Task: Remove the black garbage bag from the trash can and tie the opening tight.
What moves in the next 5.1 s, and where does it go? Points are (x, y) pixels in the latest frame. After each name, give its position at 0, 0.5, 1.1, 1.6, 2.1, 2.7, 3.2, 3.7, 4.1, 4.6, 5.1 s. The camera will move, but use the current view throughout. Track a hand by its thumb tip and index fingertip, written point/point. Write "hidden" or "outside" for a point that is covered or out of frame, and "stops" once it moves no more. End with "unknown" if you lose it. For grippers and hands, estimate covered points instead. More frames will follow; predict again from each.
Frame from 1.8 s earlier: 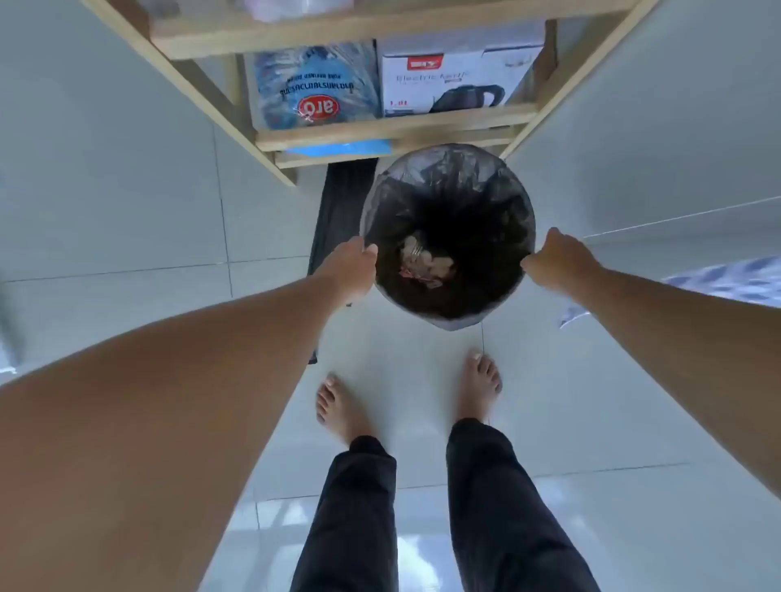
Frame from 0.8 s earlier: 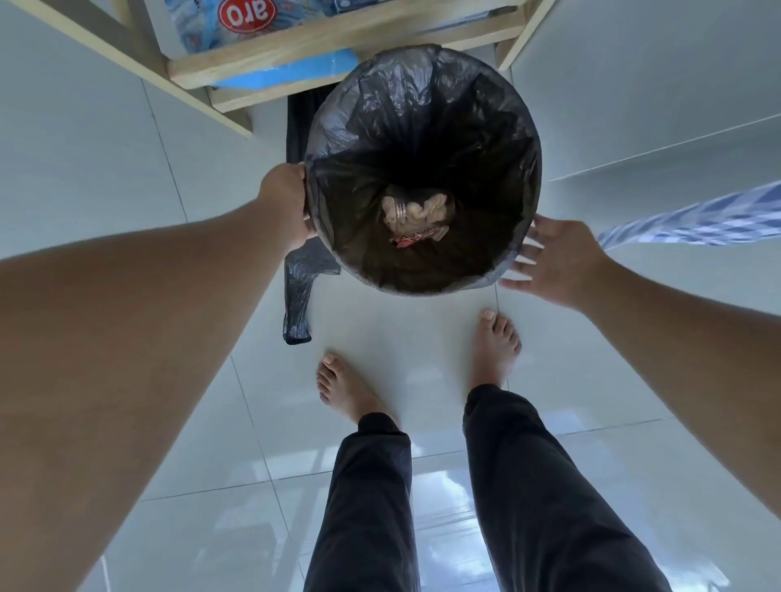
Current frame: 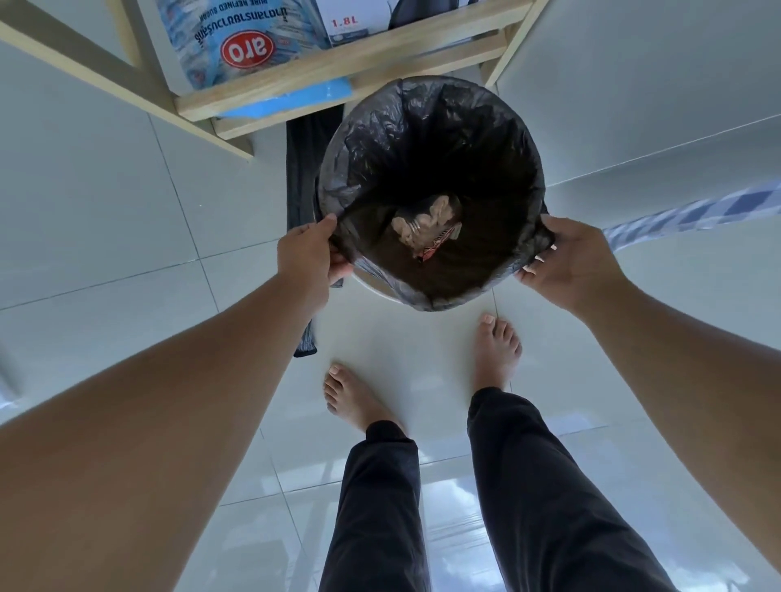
black garbage bag with rubbish: (431, 193) (437, 194) (449, 190) (441, 171) (433, 163) (421, 179) (438, 184) (439, 227) (436, 235) (432, 251) (419, 239)
left hand: (334, 220)/(338, 231) (356, 234)/(359, 234) (336, 246)/(337, 235) (317, 206)/(324, 183) (255, 137)/(269, 149) (143, 130)/(167, 143) (317, 342)/(314, 336) (372, 192)/(398, 191) (437, 185)/(424, 208) (420, 193)/(423, 212) (394, 199)/(398, 217)
right hand: (534, 230)/(527, 223) (469, 283)/(472, 293) (494, 282)/(502, 295) (548, 222)/(559, 205) (586, 133)/(579, 148) (651, 127)/(643, 147) (610, 25)/(592, 55) (477, 197)/(500, 176) (460, 210)/(478, 185) (430, 195)/(422, 196) (430, 239)/(442, 228)

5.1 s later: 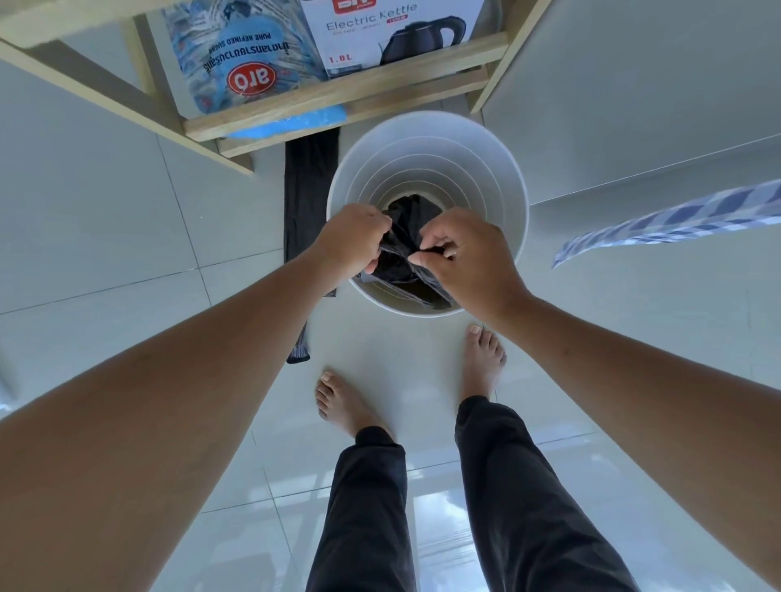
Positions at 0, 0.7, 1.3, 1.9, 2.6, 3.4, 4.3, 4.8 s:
black garbage bag with rubbish: (406, 254) (422, 253) (402, 247) (395, 238) (391, 251) (390, 255) (395, 264) (398, 261)
left hand: (384, 217)/(387, 234) (388, 234)/(405, 241) (329, 225)/(328, 253) (345, 159)/(358, 195) (352, 194)/(366, 203) (389, 222)/(396, 211) (395, 221)/(392, 219) (395, 259)/(395, 219)
right hand: (416, 254)/(426, 244) (437, 241)/(428, 234) (475, 249)/(469, 244) (490, 206)/(477, 211) (441, 220)/(442, 216) (438, 214)/(437, 207) (411, 242)/(414, 240) (418, 250)/(408, 252)

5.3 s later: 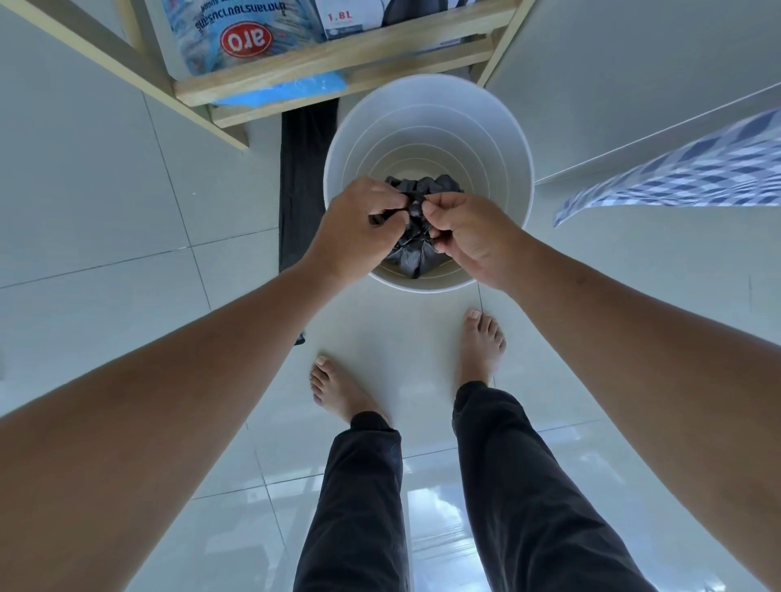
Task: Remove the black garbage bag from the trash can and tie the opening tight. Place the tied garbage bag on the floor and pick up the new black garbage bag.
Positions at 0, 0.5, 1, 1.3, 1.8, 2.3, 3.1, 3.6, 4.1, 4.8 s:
black garbage bag with rubbish: (415, 229) (400, 221) (406, 213) (451, 214) (660, 311) (598, 283) (551, 278) stops
new black garbage bag: (301, 183) (301, 183) (301, 183) (301, 183) (301, 183) (301, 183) (301, 183) (301, 183) (301, 183) (299, 230)
left hand: (401, 210)/(407, 199) (368, 207)/(364, 213) (386, 184)/(383, 191) (441, 194)/(441, 163) (658, 262)/(655, 257) (587, 264)/(569, 262) (581, 239)/(571, 248) (375, 217)/(393, 229) (211, 271)/(226, 278) (298, 269)/(299, 266)
right hand: (421, 213)/(416, 212) (440, 221)/(441, 214) (417, 235)/(426, 202) (478, 191)/(488, 202) (708, 298)/(754, 337) (641, 283)/(626, 289) (627, 295)/(622, 266) (481, 281)/(477, 251) (325, 276)/(312, 242) (324, 266)/(326, 266)

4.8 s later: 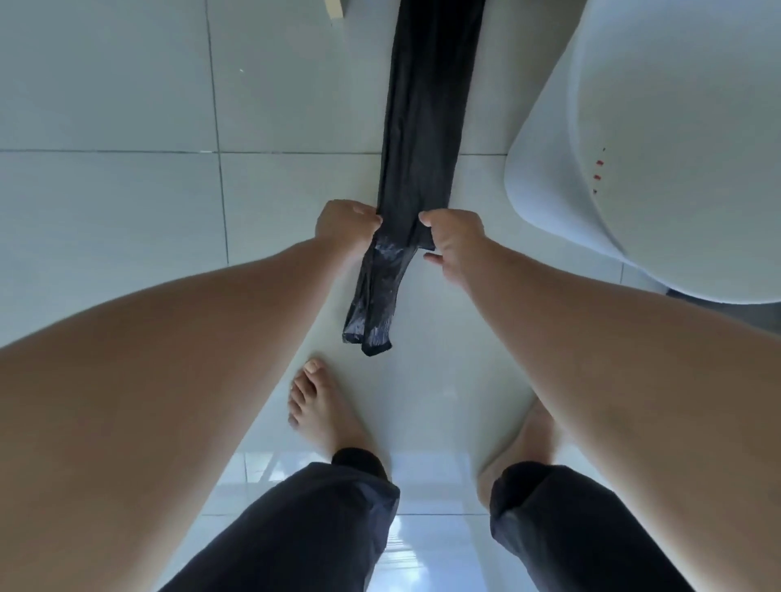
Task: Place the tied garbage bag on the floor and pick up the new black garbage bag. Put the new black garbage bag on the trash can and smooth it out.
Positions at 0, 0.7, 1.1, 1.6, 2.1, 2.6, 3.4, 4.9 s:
new black garbage bag: (421, 146) (429, 246) (596, 164) outside hidden hidden hidden outside
left hand: (378, 219)/(377, 217) (277, 113)/(305, 144) (304, 11)/(255, 55) outside/(332, 120) unknown
right hand: (426, 221)/(425, 223) (602, 101)/(573, 155) (774, 94)/(767, 116) outside unknown

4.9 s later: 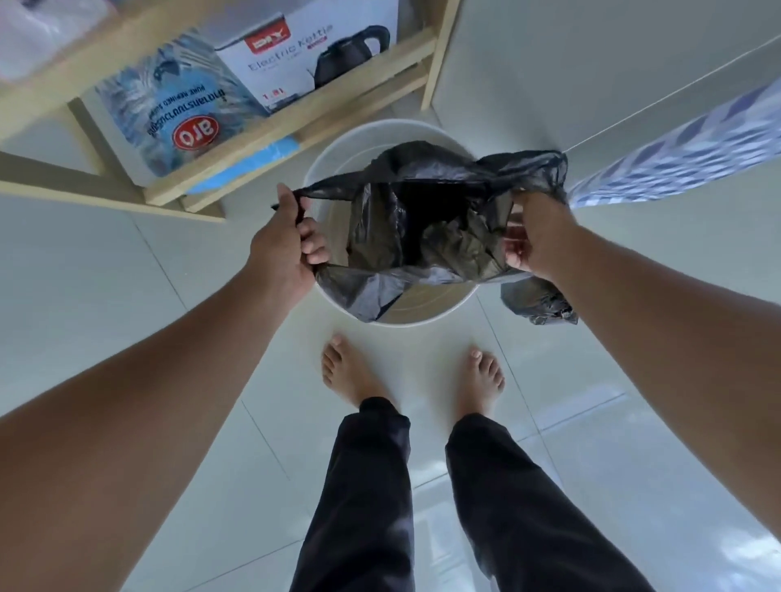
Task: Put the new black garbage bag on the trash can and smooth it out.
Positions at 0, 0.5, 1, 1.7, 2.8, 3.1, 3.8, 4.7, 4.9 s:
new black garbage bag: (427, 226) (394, 172) (386, 222) (383, 183) (388, 215) (395, 188) (427, 208) (398, 208) (398, 208)
white round trash can: (393, 226) (393, 226) (392, 252) (376, 213) (375, 239) (390, 212) (413, 211) (398, 208) (396, 205)
left hand: (283, 186)/(310, 209) (277, 131)/(297, 149) (303, 213)/(308, 227) (271, 205)/(274, 201) (300, 267)/(302, 281) (289, 258)/(305, 261) (292, 221)/(309, 233) (325, 266)/(328, 260) (322, 269)/(328, 256)
right hand: (506, 209)/(497, 215) (501, 70)/(482, 104) unknown

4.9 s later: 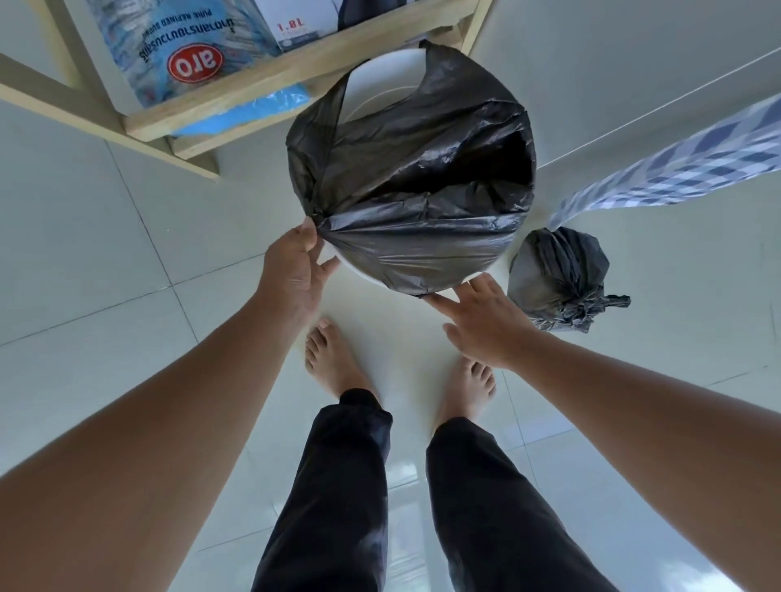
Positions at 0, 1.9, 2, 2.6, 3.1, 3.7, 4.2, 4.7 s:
new black garbage bag: (415, 177) (444, 206) (444, 200) (438, 194) (431, 186) (422, 169) (418, 182) (421, 184)
white round trash can: (415, 171) (437, 206) (441, 200) (434, 194) (425, 187) (421, 161) (418, 176) (420, 178)
left hand: (321, 234)/(331, 220) (307, 317)/(296, 311) (311, 308)/(313, 299) unknown
right hand: (447, 322)/(425, 286) (466, 353)/(444, 318) (463, 341)/(449, 308) unknown

